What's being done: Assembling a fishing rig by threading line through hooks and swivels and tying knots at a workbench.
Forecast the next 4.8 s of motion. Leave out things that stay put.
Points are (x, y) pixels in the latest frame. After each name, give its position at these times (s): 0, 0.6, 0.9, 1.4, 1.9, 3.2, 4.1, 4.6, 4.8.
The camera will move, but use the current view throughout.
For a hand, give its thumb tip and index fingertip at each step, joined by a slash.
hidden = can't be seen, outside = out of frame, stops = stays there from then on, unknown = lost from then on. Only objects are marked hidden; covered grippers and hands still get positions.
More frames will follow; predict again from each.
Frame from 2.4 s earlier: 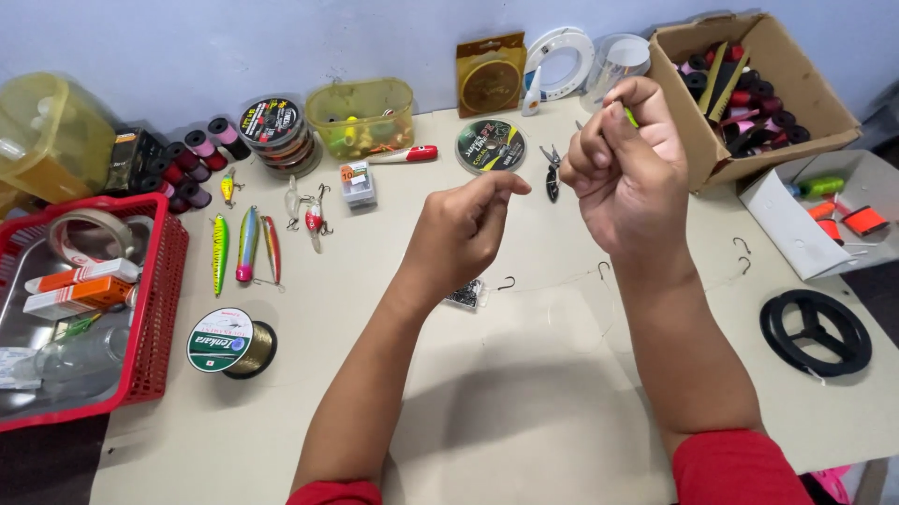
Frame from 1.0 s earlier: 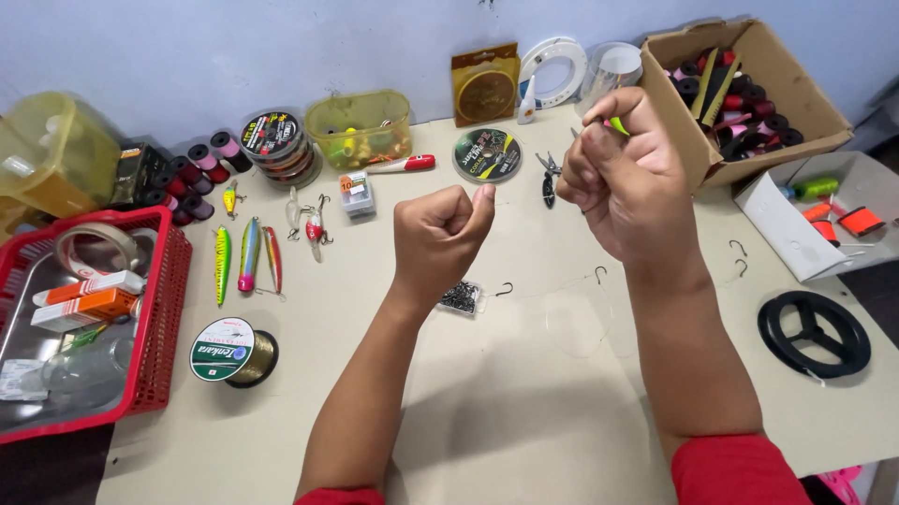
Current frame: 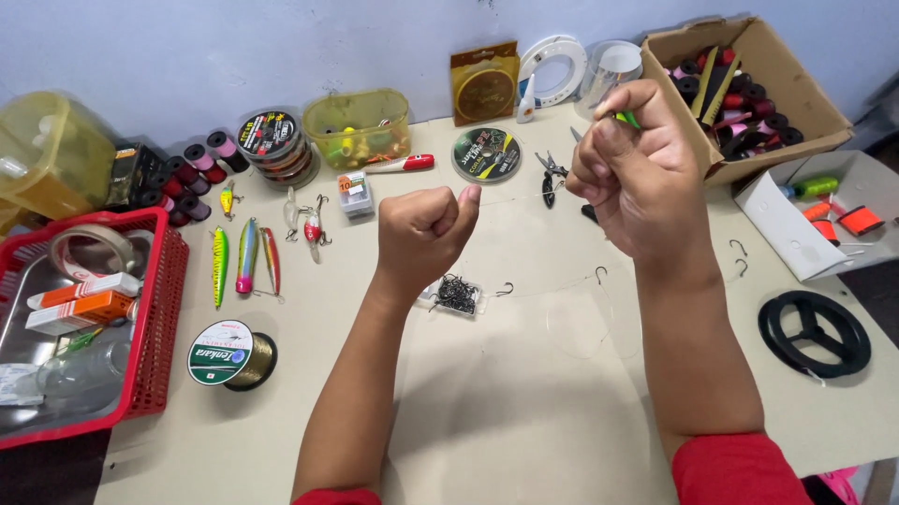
thin clear fishing line: hidden (544, 180) (521, 208) (515, 224) (492, 237) (476, 261) (477, 260) (519, 194) (527, 192)
small black fishing hook: hidden (618, 151) (579, 145) (509, 182) (493, 197) hidden (497, 221) stops
small black fishing hook: (506, 289) (506, 289) (506, 289) (506, 289) (506, 289) (506, 289) (525, 280) (536, 275) (621, 250)
left hand: (473, 191)/(427, 234) (484, 194)/(443, 223) (480, 207)/(474, 203) (508, 206)/(508, 185) (483, 190)/(479, 203) (450, 264)/(456, 270) (465, 231)/(472, 235) (381, 214)/(379, 232) (355, 220)/(346, 235)
right hand: (603, 122)/(607, 118) (635, 130)/(640, 125) (587, 154)/(587, 139) (511, 187)/(525, 145) (491, 211)/(502, 154) (586, 119)/(588, 113) (502, 284)/(492, 244) (662, 170)/(654, 176) (707, 161)/(703, 160)

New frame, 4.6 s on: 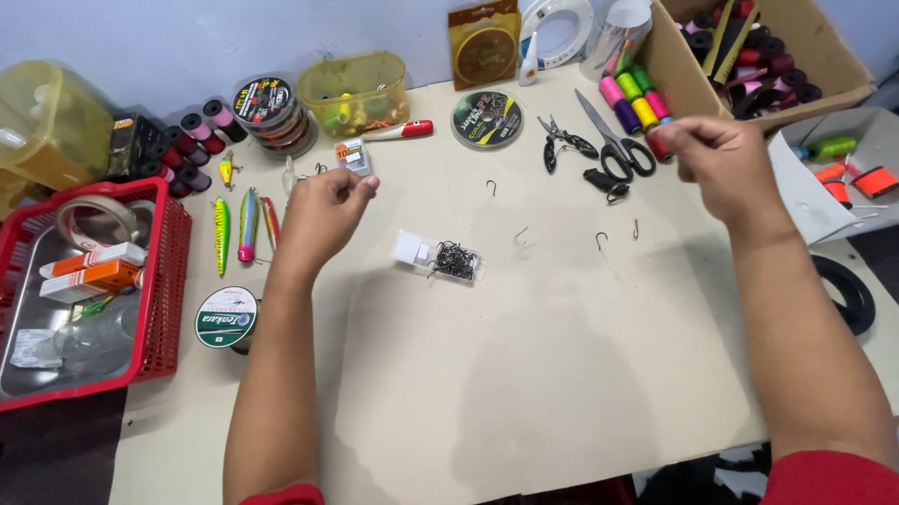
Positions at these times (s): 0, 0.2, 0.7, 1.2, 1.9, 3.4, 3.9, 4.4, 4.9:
thin clear fishing line: (513, 157) (521, 155) (482, 150) (448, 143) (431, 146) (422, 147) (460, 178) (413, 153) (400, 153)
small black fishing hook: (492, 188) (492, 188) (444, 221) (436, 207) (413, 210) (423, 210) (449, 232) (441, 223) (444, 195)
small black fishing hook: (521, 236) (607, 209) hidden hidden hidden hidden (586, 210) (578, 209) (578, 209)
small black fishing hook: (635, 229) (644, 231) (648, 229) (673, 227) (682, 230) (711, 217) stops
left hand: (373, 180)/(372, 199) (346, 186)/(338, 201) (248, 164)/(259, 189) (152, 159)/(172, 183) (120, 165)/(151, 188) (79, 167)/(119, 187) (322, 115)/(330, 131) (367, 100)/(375, 115) (337, 126)/(340, 145)
right hand: (662, 129)/(653, 136) (709, 119)/(705, 119) (739, 120)/(733, 121) (761, 105)/(754, 108) (749, 99)/(749, 99) (729, 129)/(723, 129) (696, 189)/(697, 194) (434, 211)/(435, 170) (459, 175)/(451, 177)

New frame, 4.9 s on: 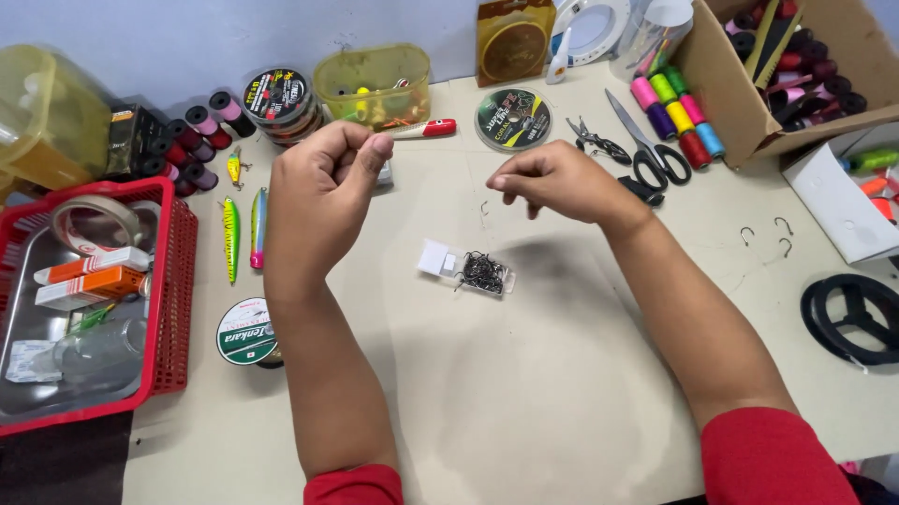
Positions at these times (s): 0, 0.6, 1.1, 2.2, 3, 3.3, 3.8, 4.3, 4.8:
spool of gold fishing line with green and white label: (250, 334) (250, 334) (250, 334) (250, 334) (292, 335) (304, 336) (294, 330) (265, 350) (248, 362)
thin clear fishing line: (442, 164) (526, 192) (548, 222) (497, 220) (585, 246) (615, 256) (618, 256) (629, 239) (659, 190)
small black fishing hook: (485, 209) (609, 234) (643, 228) hidden hidden hidden hidden (632, 227) (627, 226)
left hand: (384, 138)/(385, 159) (428, 183)/(421, 201) (463, 208)/(446, 225) (481, 218)/(484, 223) (342, 333)/(328, 324) (328, 338)/(315, 294) (301, 343)/(298, 289) (258, 365)/(268, 313) (243, 362)/(249, 314)
right hand: (500, 186)/(490, 188) (630, 185)/(622, 199) (740, 147)/(747, 104) (507, 221)/(494, 222) (587, 241)/(578, 243) (612, 218)/(602, 219) (631, 223)/(622, 224) (644, 203)/(639, 209) (672, 168)/(667, 172)

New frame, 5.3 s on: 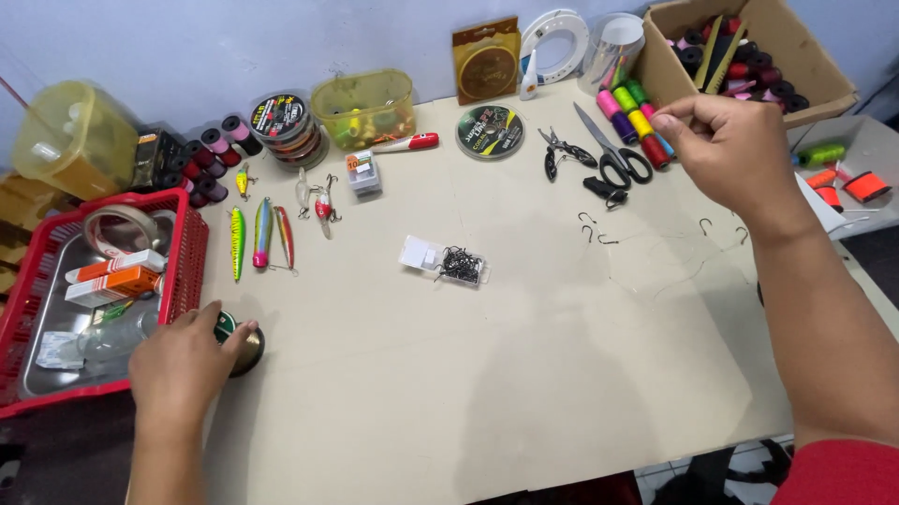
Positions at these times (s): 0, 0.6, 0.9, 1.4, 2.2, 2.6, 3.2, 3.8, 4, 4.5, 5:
thin clear fishing line: (649, 126) (505, 168) (489, 174) (501, 172) (503, 175) (504, 158) (469, 179) (476, 179) (477, 178) (481, 171) (482, 173)
small black fishing hook: (587, 231) (587, 231) (587, 231) (645, 226) (633, 232) (629, 233) hidden hidden hidden hidden hidden
left hand: (249, 328)/(213, 310) (497, 186)/(514, 162) (411, 170)/(416, 165) (361, 173)/(367, 177) (371, 172)/(373, 185) (444, 174)/(447, 170) (459, 178)/(466, 170) (467, 179)/(473, 172) (467, 179)/(473, 175) (466, 182)/(470, 165) (465, 175)/(466, 174)
right hand: (659, 121)/(658, 121) (518, 164)/(512, 166) (569, 182)/(563, 182) (641, 171)/(639, 171) (640, 175)/(637, 178) (565, 155)/(562, 135) (477, 185)/(472, 173) (488, 183)/(482, 178) (488, 181)/(482, 179) (492, 172)/(492, 169) (498, 168)/(496, 152)

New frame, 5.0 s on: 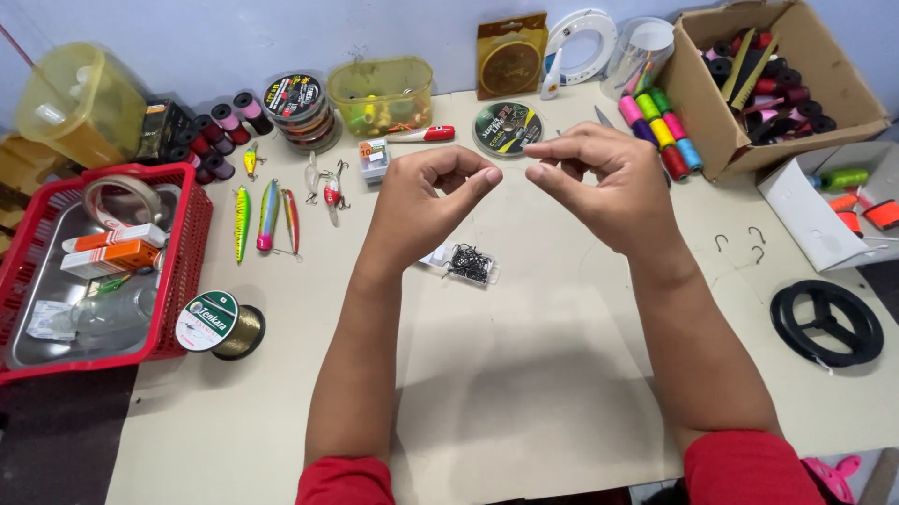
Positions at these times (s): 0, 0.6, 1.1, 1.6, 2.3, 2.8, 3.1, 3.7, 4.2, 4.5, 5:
thin clear fishing line: (514, 171) (513, 182) (520, 170) (521, 160) (517, 172) (503, 172) (505, 184) (493, 173) (496, 222) (507, 247) (515, 244)
left hand: (497, 172)/(497, 171) (513, 183)/(509, 165) (514, 167)/(527, 177) (508, 162)/(513, 163) (518, 169)/(522, 179) (507, 172)/(508, 159) (500, 183)/(501, 175) (484, 167)/(490, 178) (456, 211)/(463, 201) (452, 263)/(460, 254) (463, 246)/(464, 243)
right hand: (532, 168)/(531, 151) (519, 182)/(513, 180) (521, 174)/(521, 170) (538, 153)/(526, 143) (526, 167)/(522, 159) (513, 180)/(512, 166) (508, 188)/(523, 148) (498, 172)/(498, 176) (506, 215)/(496, 217) (514, 241)/(504, 245) (522, 240)/(512, 243)

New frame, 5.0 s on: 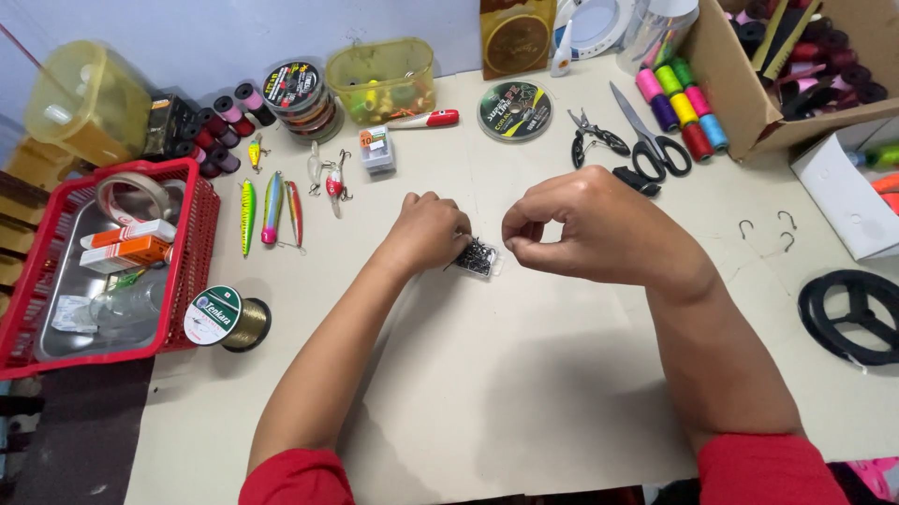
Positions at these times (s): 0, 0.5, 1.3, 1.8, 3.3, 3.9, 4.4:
thin clear fishing line: (506, 244) (514, 236) (514, 236) (523, 232) (489, 188) (482, 176) (493, 159)
small black fishing hook: hidden (468, 234) (470, 252) (480, 243) (482, 167) (479, 157) (486, 141)
left hand: (464, 239)/(466, 235) (458, 233)/(463, 228) (465, 258)/(465, 256) (477, 251)/(481, 248) (482, 184)/(485, 177) (474, 167)/(475, 169) (474, 151)/(477, 134)
right hand: (513, 240)/(503, 243) (519, 231)/(508, 237) (519, 230)/(508, 237) (532, 227)/(520, 233) (492, 192)/(495, 191) (489, 182)/(490, 183) (513, 159)/(515, 156)

